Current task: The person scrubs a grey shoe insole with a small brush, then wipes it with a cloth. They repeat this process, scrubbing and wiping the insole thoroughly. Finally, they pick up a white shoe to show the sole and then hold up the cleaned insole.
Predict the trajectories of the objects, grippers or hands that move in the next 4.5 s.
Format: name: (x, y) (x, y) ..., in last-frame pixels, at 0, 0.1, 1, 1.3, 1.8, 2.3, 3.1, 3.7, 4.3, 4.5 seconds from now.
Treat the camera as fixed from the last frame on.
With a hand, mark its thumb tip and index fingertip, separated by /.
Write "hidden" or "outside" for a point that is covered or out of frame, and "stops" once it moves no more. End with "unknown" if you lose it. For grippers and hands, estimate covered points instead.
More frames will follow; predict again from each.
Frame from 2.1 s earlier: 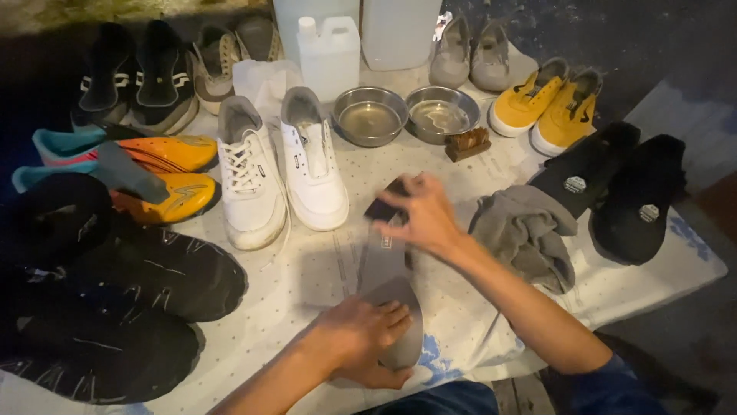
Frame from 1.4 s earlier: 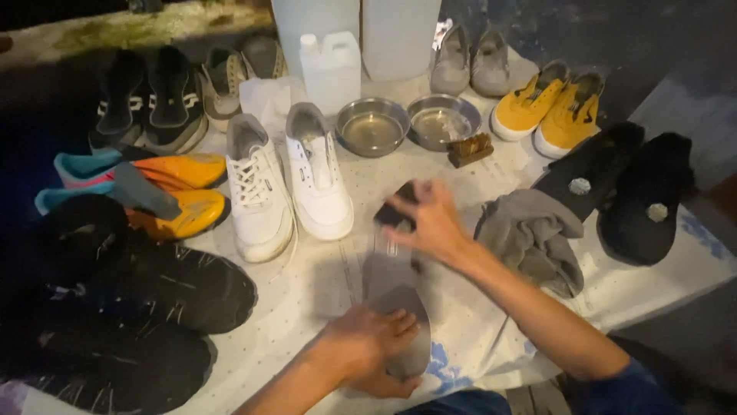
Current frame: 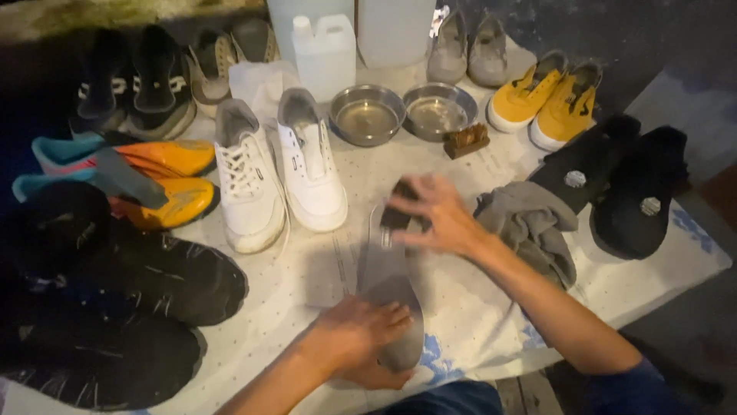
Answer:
small black scrub brush with white bristles: (401, 205) (395, 230) (395, 239) (395, 236) (397, 214) (401, 183) (411, 197) (381, 237) (365, 210) (372, 227)
right hand: (396, 240)/(387, 201) (395, 264)/(379, 230) (391, 278)/(370, 241) (391, 272)/(370, 236) (401, 248)/(381, 209) (396, 211)/(386, 179) (404, 228)/(391, 194) (387, 265)/(370, 229) (366, 239)/(358, 202) (384, 250)/(364, 207)

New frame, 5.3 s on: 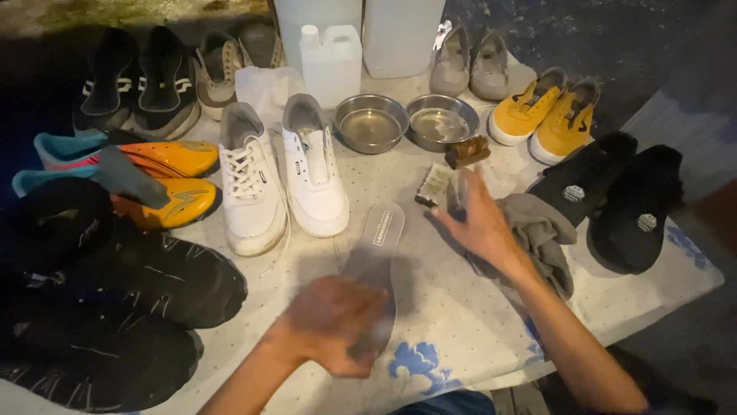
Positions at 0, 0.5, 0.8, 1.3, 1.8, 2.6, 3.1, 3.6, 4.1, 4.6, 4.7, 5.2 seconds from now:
grey shoe insole: (371, 274) (384, 269) (379, 262) (367, 272) (374, 269) (370, 269) (368, 261) (372, 213) (406, 160) (377, 196) (371, 202) (342, 163)
grey cloth: (532, 240) (503, 238) (500, 224) (384, 273) (411, 235) (383, 277) (442, 207) (431, 217) (448, 205) (454, 167) (440, 153) (405, 251)
left hand: (375, 357)/(388, 308) (397, 332)/(364, 241) (384, 315)/(348, 229) (382, 321)/(342, 233) (378, 323)/(344, 239) (365, 294)/(345, 234) (349, 277)/(334, 208) (377, 242)/(393, 141) (413, 155)/(376, 88) (358, 137)/(412, 129) (363, 136)/(411, 117) (277, 99)/(302, 36)
right hand: (434, 213)/(461, 168) (513, 257)/(514, 223) (535, 244)/(551, 203) (381, 282)/(361, 258) (398, 225)/(390, 211) (367, 264)/(368, 254) (427, 188)/(433, 174) (421, 156)/(436, 175) (416, 191)/(442, 153) (440, 176)/(453, 134) (363, 179)/(391, 122) (363, 269)/(345, 269)

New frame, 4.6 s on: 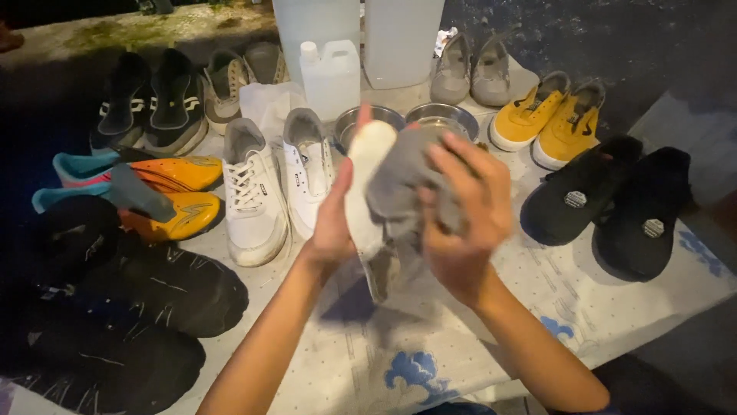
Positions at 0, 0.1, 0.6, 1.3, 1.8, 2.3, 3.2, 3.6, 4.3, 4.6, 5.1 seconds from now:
grey shoe insole: (368, 207) (362, 213) (328, 177) (333, 186) (268, 165) (328, 185) (368, 163) (375, 162) (379, 156) (389, 193) (412, 204)
grey cloth: (412, 184) (394, 173) (377, 266) (434, 263) (452, 269) (482, 272) stops
left hand: (348, 150)/(402, 140) (352, 149)/(400, 129) (260, 119)/(287, 57) (267, 118)/(291, 67) (187, 102)/(199, 29) (283, 119)/(299, 63) (298, 122)/(276, 93) (337, 158)/(312, 115) (358, 152)/(362, 139) (366, 178)/(358, 186) (378, 194)/(377, 182)
right hand: (421, 189)/(434, 147) (348, 192)/(372, 136) (352, 281)/(333, 281) (443, 249)/(442, 233) (436, 273)/(434, 244) (372, 282)/(400, 193) (401, 206)/(401, 184) (403, 208)/(406, 184) (414, 201)/(414, 177) (422, 207)/(415, 205) (435, 191)/(436, 178)

